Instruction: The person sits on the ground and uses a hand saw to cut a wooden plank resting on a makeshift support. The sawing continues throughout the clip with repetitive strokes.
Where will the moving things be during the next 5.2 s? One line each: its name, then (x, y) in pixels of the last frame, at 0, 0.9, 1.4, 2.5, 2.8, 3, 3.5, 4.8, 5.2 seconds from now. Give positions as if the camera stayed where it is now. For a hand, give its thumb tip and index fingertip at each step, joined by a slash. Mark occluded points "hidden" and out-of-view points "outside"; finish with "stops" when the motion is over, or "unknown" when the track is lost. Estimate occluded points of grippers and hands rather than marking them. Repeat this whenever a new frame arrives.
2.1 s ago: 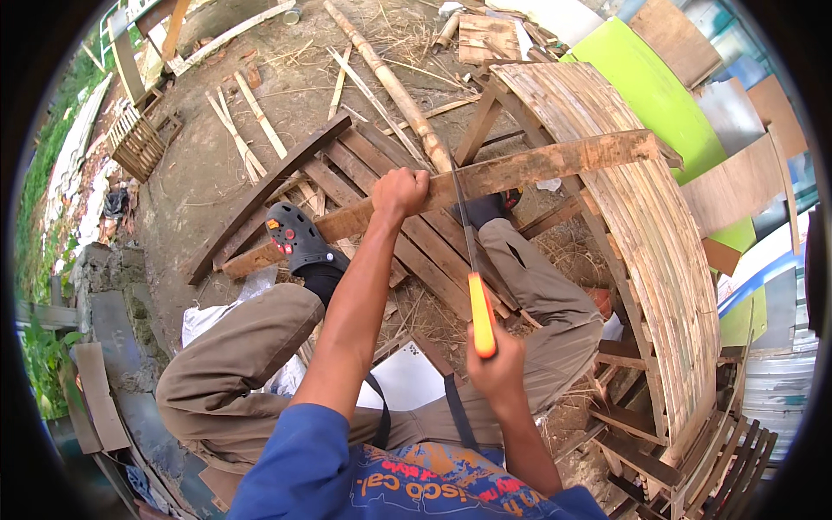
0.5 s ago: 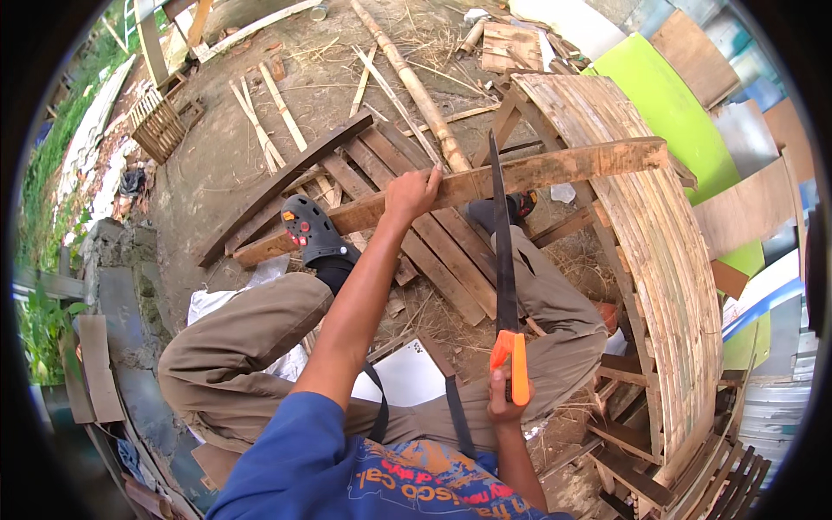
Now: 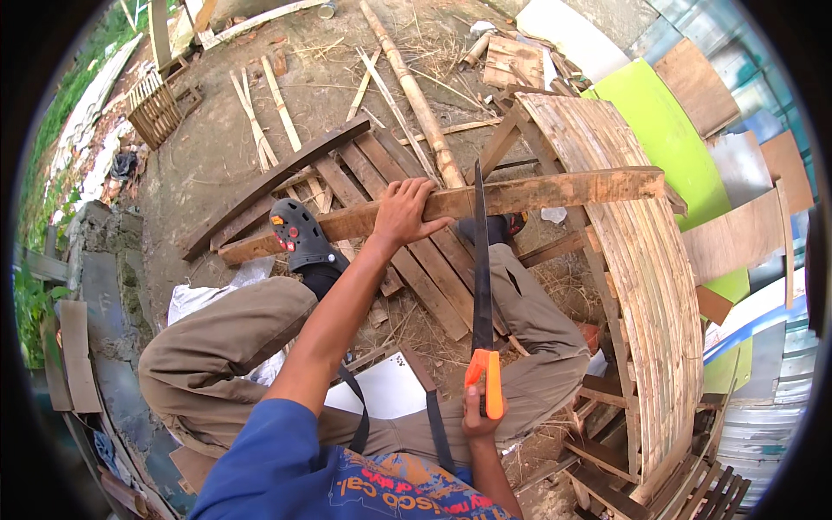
orange-handled hand saw: (484, 318) (490, 330) (493, 324) (479, 267) (486, 299) (482, 277) (488, 339) (488, 331) (466, 187)
long wooden plank: (449, 204) (454, 215) (446, 218) (437, 188) (446, 212) (435, 203) (439, 202) stops
left hand: (449, 217)/(432, 183) (435, 244)/(426, 211) (430, 236)/(436, 206) (416, 217)/(435, 188) (423, 236)/(446, 212) (422, 227)/(439, 214) (446, 222)/(433, 207) (447, 225)/(420, 214) (448, 221)/(421, 207)
right hand: (469, 386)/(468, 394) (485, 378)/(488, 385) (486, 371)/(492, 377) (467, 327)/(477, 336) (468, 356)/(475, 364) (466, 337)/(473, 352) (472, 404)/(477, 403) (471, 390)/(476, 384) (457, 225)/(465, 238)

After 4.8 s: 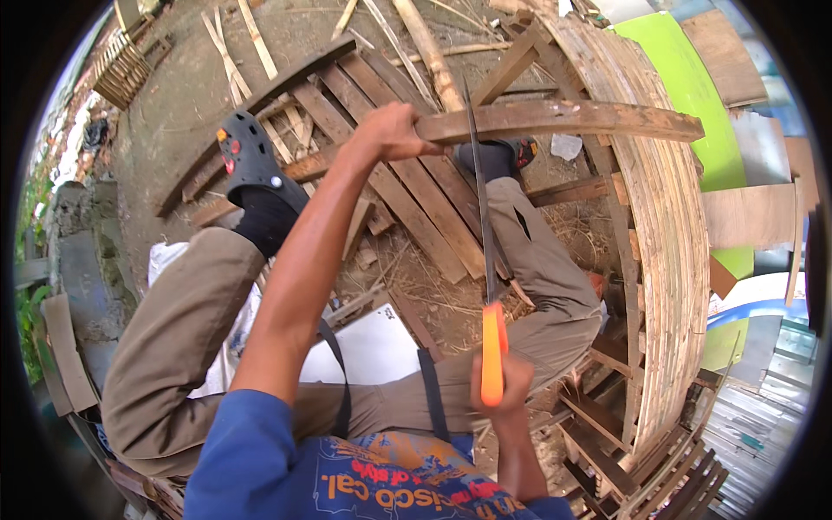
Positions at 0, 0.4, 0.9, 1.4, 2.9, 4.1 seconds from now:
orange-handled hand saw: (491, 286) (470, 108) (490, 210) (474, 241) (467, 151) (485, 249)
long wooden plank: (435, 129) (438, 122) (438, 127) (433, 120) (439, 119) (428, 108)
left hand: (443, 154)/(411, 141) (445, 149)/(411, 133) (445, 151)/(414, 134) (436, 148)/(414, 135) (436, 146)/(420, 134) (434, 78)/(407, 106)
right hand: (470, 357)/(476, 350) (457, 156)/(467, 172) (483, 289)/(489, 305) (459, 319)/(466, 316) (453, 219)/(463, 219) (470, 310)/(475, 318)

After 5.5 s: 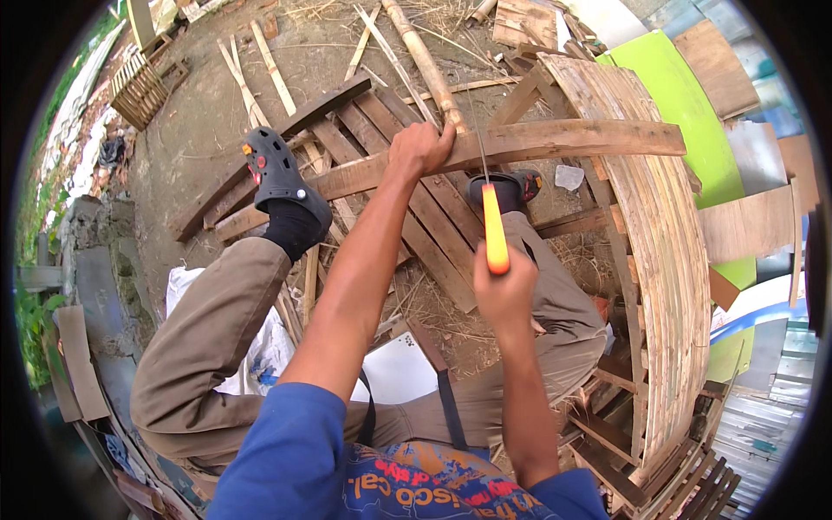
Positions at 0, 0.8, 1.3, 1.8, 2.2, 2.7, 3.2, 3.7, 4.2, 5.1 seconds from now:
orange-handled hand saw: (489, 192) (497, 190) (410, 287) (513, 326) (513, 343) (503, 306) (510, 295) (511, 270) (516, 300) (490, 177)
left hand: (453, 125)/(428, 147) (451, 125)/(429, 142) (446, 128)/(433, 145) (444, 119)/(429, 142) (457, 144)/(435, 143) (457, 129)/(434, 141) (456, 117)/(428, 146) (455, 115)/(434, 143) (443, 122)/(431, 142) (442, 129)/(427, 146)
right hand: (477, 254)/(484, 258) (486, 240)/(491, 253) (443, 379)/(452, 374) (498, 391)/(507, 395) (505, 401)/(507, 407) (492, 362)/(495, 368) (497, 355)/(502, 361) (501, 325)/(502, 329) (502, 341)/(504, 339) (479, 242)/(485, 246)

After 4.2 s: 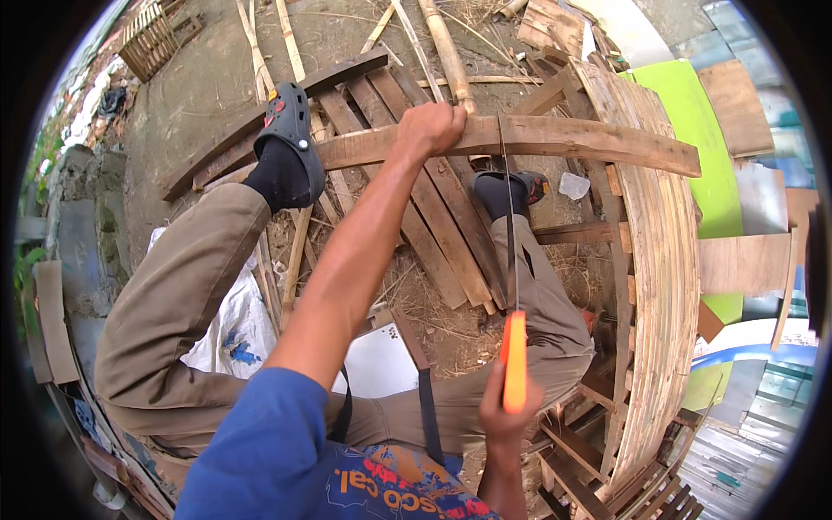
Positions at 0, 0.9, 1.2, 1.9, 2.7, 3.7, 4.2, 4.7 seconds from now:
orange-handled hand saw: (515, 299) (502, 167) (500, 154) (502, 174) (514, 313) (482, 303) (487, 297) (502, 318)
long wooden plank: (449, 136) (464, 132) (457, 131) (456, 133) (466, 129) (440, 107) (442, 102) (434, 160)
left hand: (457, 104)/(441, 124) (454, 112)/(435, 128) (453, 105)/(436, 119) (452, 109)/(433, 127) (467, 140)/(456, 106) (432, 125)/(442, 107) (427, 120)/(397, 99) (424, 152)/(401, 157)
right hand: (495, 341)/(497, 338) (483, 234)/(488, 239) (483, 194)/(489, 200) (491, 222)/(494, 227) (477, 370)/(477, 377) (462, 359)/(464, 369) (462, 351)/(460, 358) (473, 365)/(471, 370)

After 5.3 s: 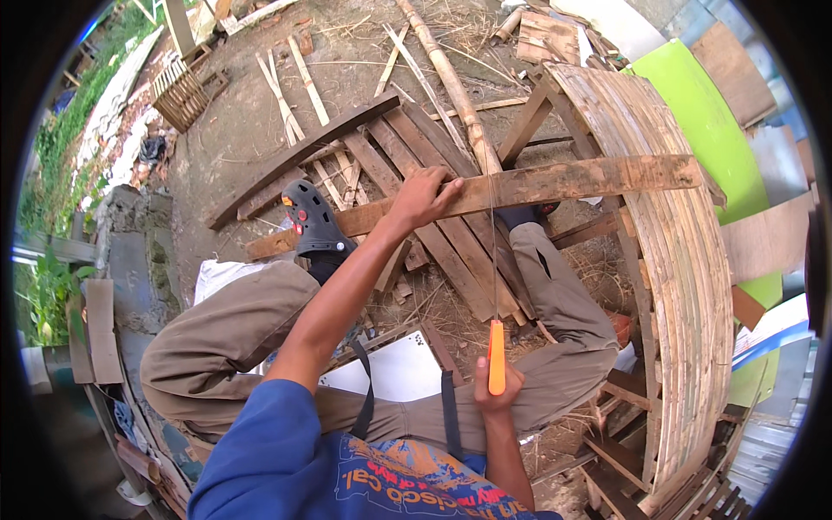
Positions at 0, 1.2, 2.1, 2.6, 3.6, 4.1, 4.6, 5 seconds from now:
orange-handled hand saw: (497, 312) (509, 285) (487, 223) (489, 243) (501, 303) (491, 220) stops
long wooden plank: (462, 196) (468, 197) (452, 173) (456, 184) (460, 173) (458, 153) (456, 168) (459, 163)
left hand: (459, 180)/(446, 183) (464, 171)/(452, 182) (424, 201)/(443, 161) (426, 208)/(452, 177) (467, 190)/(445, 174) (462, 175)/(439, 165) (462, 184)/(447, 174) (464, 155)/(434, 159)
right hand: (480, 359)/(484, 368) (496, 334)/(498, 338) (474, 283)/(489, 289) (474, 297)/(491, 290) (486, 353)/(493, 361) (476, 261)/(483, 264) (471, 265)/(476, 278) (480, 259)/(484, 258)

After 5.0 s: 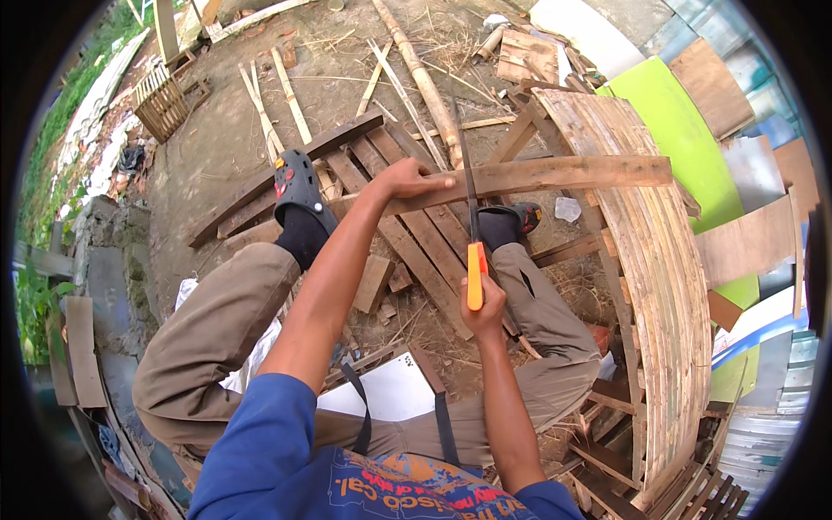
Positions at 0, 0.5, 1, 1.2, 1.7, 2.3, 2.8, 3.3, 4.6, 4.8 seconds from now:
orange-handled hand saw: (474, 240) (489, 320) (471, 220) (473, 237) (473, 187) (479, 290) (460, 191) (469, 210) (464, 226) (460, 216)
long wooden plank: (445, 187) (442, 185) (442, 187) (445, 186) (444, 188) (447, 184) (443, 190) (438, 184) (400, 177) (403, 168)
left hand: (451, 180)/(419, 182) (438, 154)/(409, 182) (432, 162)/(414, 178) (432, 160)/(411, 175) (423, 162)/(415, 183) (427, 161)/(413, 169) (424, 168)/(415, 185) (426, 160)/(409, 168) (362, 209)/(360, 174) (357, 210)/(352, 176)
right hand: (467, 283)/(471, 282) (478, 378)/(479, 380) (462, 263)/(469, 266) (463, 291)/(469, 298) (464, 224)/(471, 237) (464, 348)/(468, 359) (445, 227)/(453, 233) (463, 260)/(468, 269) (459, 275)/(466, 273) (458, 267)/(465, 264)

